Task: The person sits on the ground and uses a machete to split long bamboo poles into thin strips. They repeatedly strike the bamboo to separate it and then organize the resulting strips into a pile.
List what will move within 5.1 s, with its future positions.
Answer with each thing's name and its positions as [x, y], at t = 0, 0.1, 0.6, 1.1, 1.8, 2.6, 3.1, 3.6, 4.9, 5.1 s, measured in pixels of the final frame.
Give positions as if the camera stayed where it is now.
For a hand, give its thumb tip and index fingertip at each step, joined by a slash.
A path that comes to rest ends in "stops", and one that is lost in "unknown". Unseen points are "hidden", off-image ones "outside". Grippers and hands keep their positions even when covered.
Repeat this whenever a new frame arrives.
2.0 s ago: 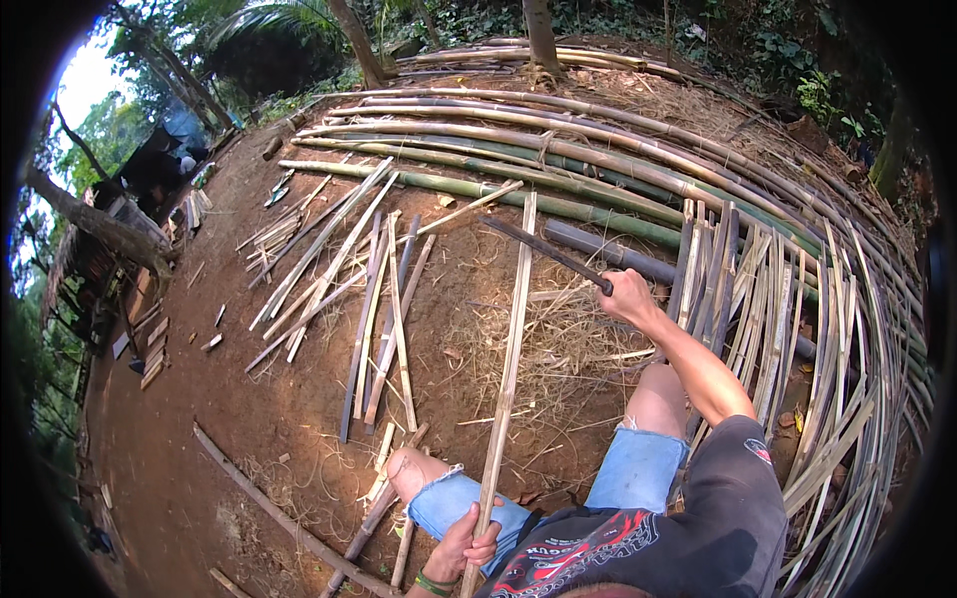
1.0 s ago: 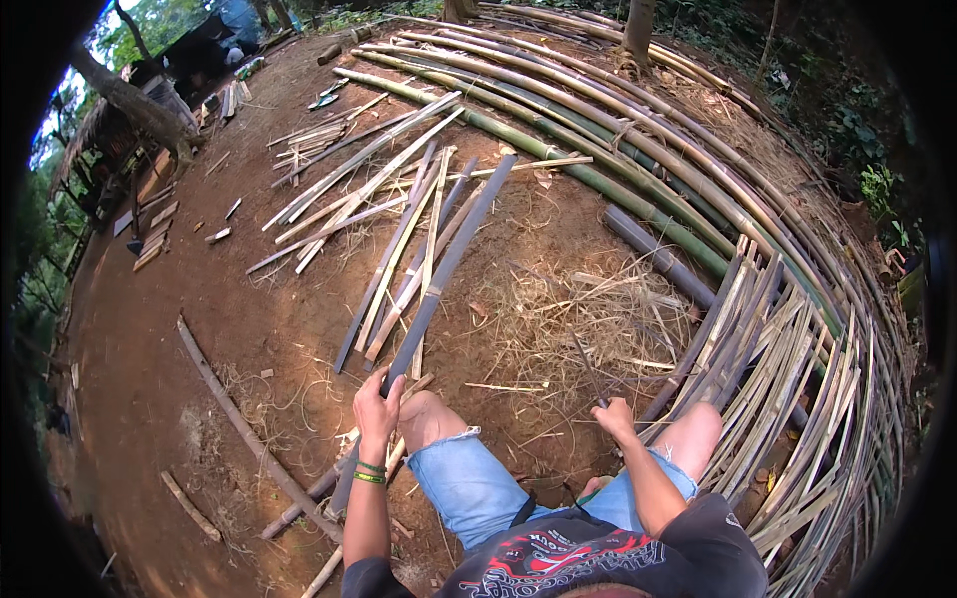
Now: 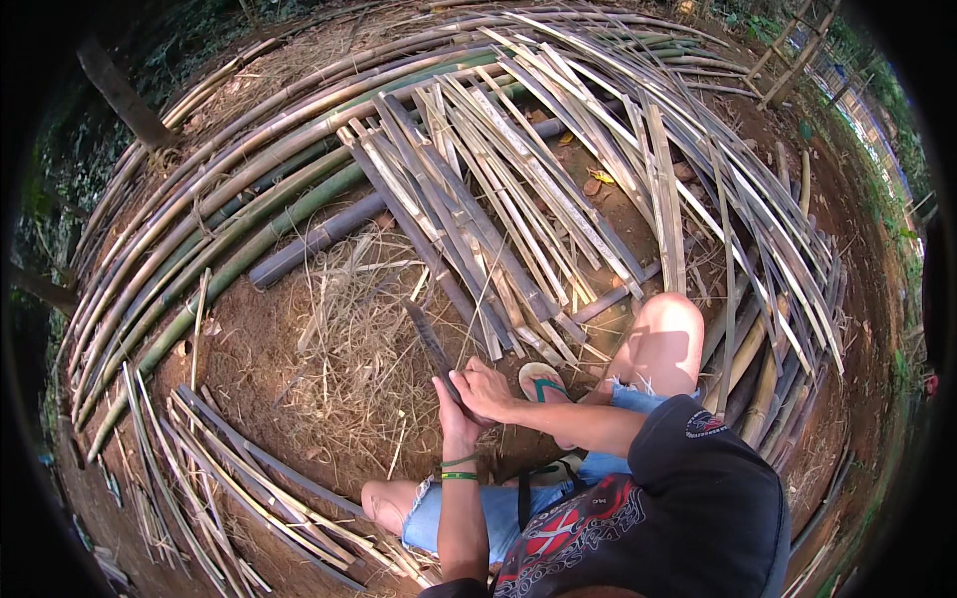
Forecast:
machete: [434, 351] [436, 361] [420, 379] [421, 378] [421, 374] stops
narrow brown bamboo strip: hidden hidden hidden hidden hidden hidden [513, 199] [515, 195] [456, 219] [461, 218]
thin pale bamboo strip: hidden hidden [522, 193] [520, 194] [518, 191] [527, 172] hidden hidden hidden hidden
left hand: [433, 379]/[466, 368] [451, 385]/[460, 386] [448, 419]/[436, 423] [447, 423]/[435, 426] [448, 423]/[437, 425] [449, 420]/[435, 421] [447, 422]/[430, 422] [447, 414]/[430, 417] [436, 410]/[422, 411] [440, 406]/[427, 409]
right hand: [454, 372]/[465, 377] [463, 359]/[470, 361] [568, 286]/[578, 268] [576, 285]/[579, 270] [571, 269]/[576, 274] [549, 284]/[557, 271] [567, 267]/[574, 261] [560, 270]/[574, 274] [498, 293]/[499, 289] [493, 303]/[496, 297]

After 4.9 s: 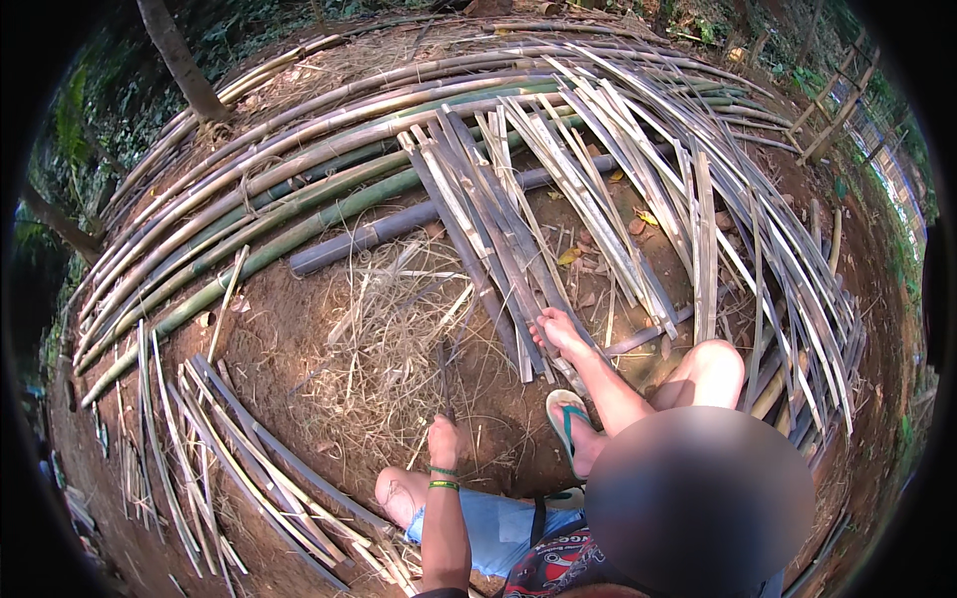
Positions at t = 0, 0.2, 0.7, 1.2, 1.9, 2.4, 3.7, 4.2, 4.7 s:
wide gray bamboo strip: [508, 221] [508, 221] [515, 221] [567, 172] [598, 214] [588, 206] [570, 231] stops
thin pale bamboo strip: hidden hidden hidden hidden hidden hidden [586, 210] [595, 216] [584, 231]
right hand: [539, 317]/[539, 314] [531, 327]/[534, 321] [557, 324]/[570, 303] [603, 277]/[614, 264] [614, 290]/[622, 281] [634, 287]/[652, 259] [620, 280]/[622, 277] [621, 297]/[633, 286] [622, 289]/[631, 276]

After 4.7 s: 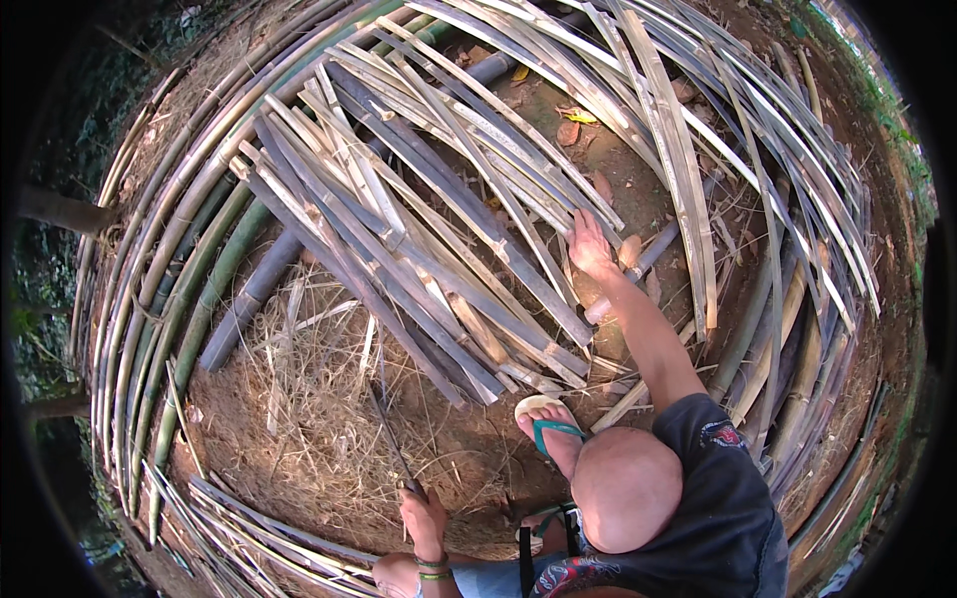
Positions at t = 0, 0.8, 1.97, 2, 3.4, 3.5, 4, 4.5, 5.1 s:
machete: [390, 441] [393, 443] [396, 439] [396, 438] hidden hidden hidden [385, 480] [373, 571]
bamboo strip with dark back and pale node: hidden hidden [468, 159] [464, 154] [295, 493] [297, 485] [308, 489] [282, 532] [281, 542]
left hand: [432, 490]/[415, 492] [433, 491]/[416, 497] [438, 486]/[425, 492] [438, 485]/[425, 492] [397, 523]/[411, 514] [398, 520]/[413, 514] [395, 520]/[412, 515] [362, 558]/[383, 555] [360, 568]/[382, 565]
right hand: [571, 230]/[578, 206] [573, 211]/[580, 194] [550, 289]/[561, 277] [551, 291]/[562, 280] [372, 494]/[366, 479] [401, 479]/[406, 473] [408, 503]/[416, 515] [421, 503]/[439, 494] [412, 560]/[425, 533]

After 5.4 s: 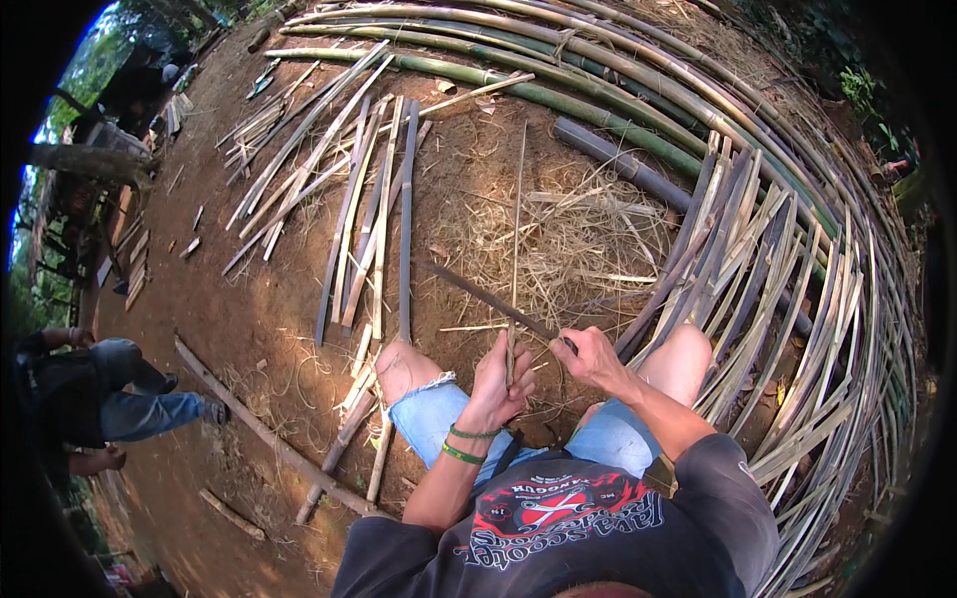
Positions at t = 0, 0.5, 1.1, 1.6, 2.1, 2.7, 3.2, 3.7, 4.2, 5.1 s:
machete: [501, 306] [522, 267] [518, 280] [489, 345] [614, 236] [618, 208] [555, 178] [475, 156] [391, 229] [448, 221]
bamboo strip with dark back and pale node: [516, 254] [514, 274] [517, 285] [528, 303] [504, 305] [469, 255] [466, 263] [571, 239] [604, 255] [637, 243]
left hand: [502, 331]/[518, 353] [498, 351]/[510, 376] [497, 366]/[507, 395] [486, 397]/[497, 426] [444, 396]/[437, 374] [364, 336]/[397, 278] [310, 308]/[352, 282] [434, 277]/[432, 244] [494, 342]/[451, 299] [544, 338]/[506, 335]
right hand: [550, 345]/[567, 350] [559, 311]/[577, 323] [566, 322]/[582, 333] [559, 365]/[577, 361] [630, 292]/[618, 319] [627, 293]/[621, 305] [608, 315]/[588, 341] [614, 367]/[595, 402] [581, 387]/[572, 398] [577, 364]/[558, 378]

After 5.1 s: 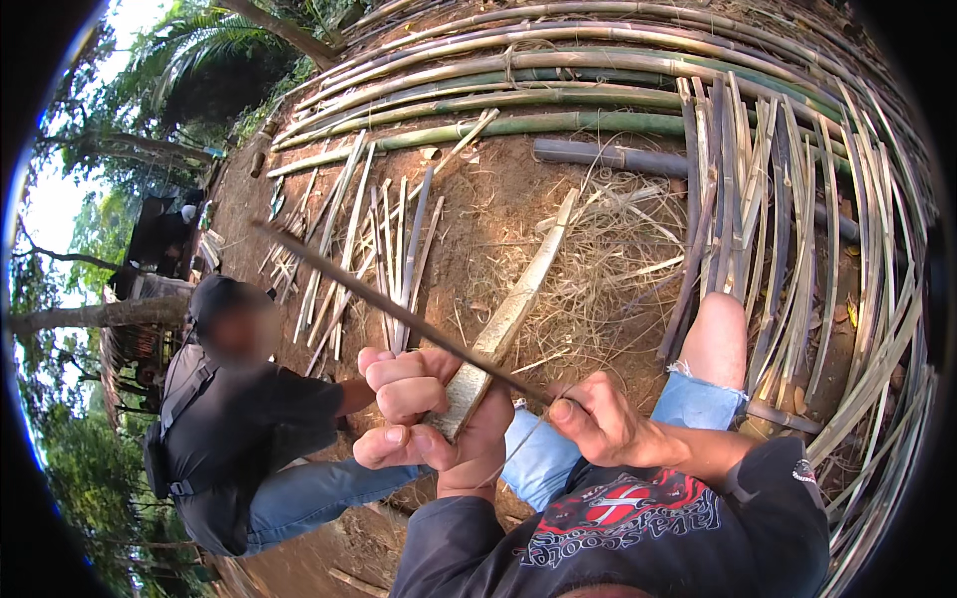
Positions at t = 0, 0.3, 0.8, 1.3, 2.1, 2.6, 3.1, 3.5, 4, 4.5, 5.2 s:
machete: [411, 321] [416, 358] [534, 255] [481, 305] [330, 317] [357, 311] [433, 261] [375, 335] [465, 256] [495, 246] [557, 245]
bamboo strip with dark back and pale node: [511, 311] [520, 304] [527, 303] [505, 313] [471, 301] [483, 310] [482, 309] [491, 301] [478, 301] [480, 294] [422, 294]
left hand: [434, 416]/[408, 419] [446, 412]/[419, 411] [419, 430]/[402, 414] [404, 441]/[406, 423] [371, 415]/[379, 359] [396, 433]/[403, 365] [400, 451]/[400, 366] [399, 447]/[405, 368] [381, 445]/[382, 361] [378, 432]/[386, 353] [260, 400]/[305, 346]
right hand: [549, 403]/[554, 413] [556, 402]/[559, 410] [581, 330]/[593, 365] [569, 347]/[594, 366] [500, 391]/[537, 403] [529, 392]/[555, 402] [543, 357]/[566, 374] [536, 407]/[550, 406] [550, 356]/[566, 372] [568, 318]/[583, 346] [591, 285]/[603, 323]

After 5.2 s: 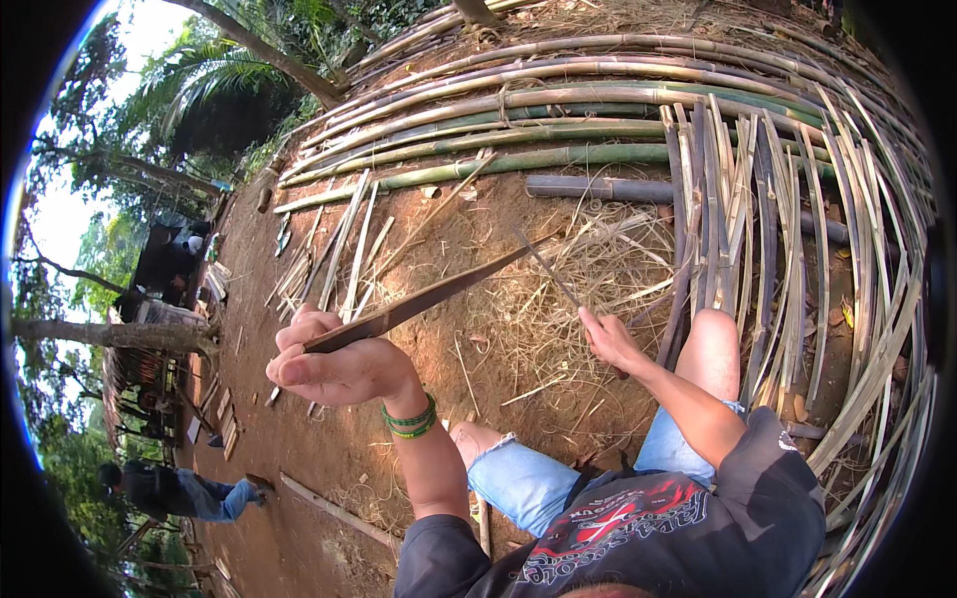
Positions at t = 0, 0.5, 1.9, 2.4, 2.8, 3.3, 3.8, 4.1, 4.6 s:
machete: [550, 272] [357, 306] [348, 324] [418, 287] [414, 328] [530, 259] [542, 273] [507, 266] [406, 329]
bamboo strip with dark back and pale node: [419, 302] [420, 282] [455, 307] [482, 303] [491, 303] [495, 299] [456, 308] [422, 317] [439, 327]
left hand: [279, 381]/[319, 345] [272, 330]/[320, 308] [355, 361]/[373, 337] [387, 385]/[405, 366] [389, 399]/[411, 380] [375, 395]/[400, 375] [327, 377]/[356, 372] [310, 385]/[335, 371] [366, 400]/[364, 395]
right hand: [583, 308]/[596, 344] [485, 379]/[514, 397] [506, 404]/[532, 417] [527, 391]/[540, 405] [531, 389]/[547, 400] [570, 308]/[584, 338] [569, 313]/[585, 343] [560, 330]/[573, 363] [507, 398]/[529, 405]

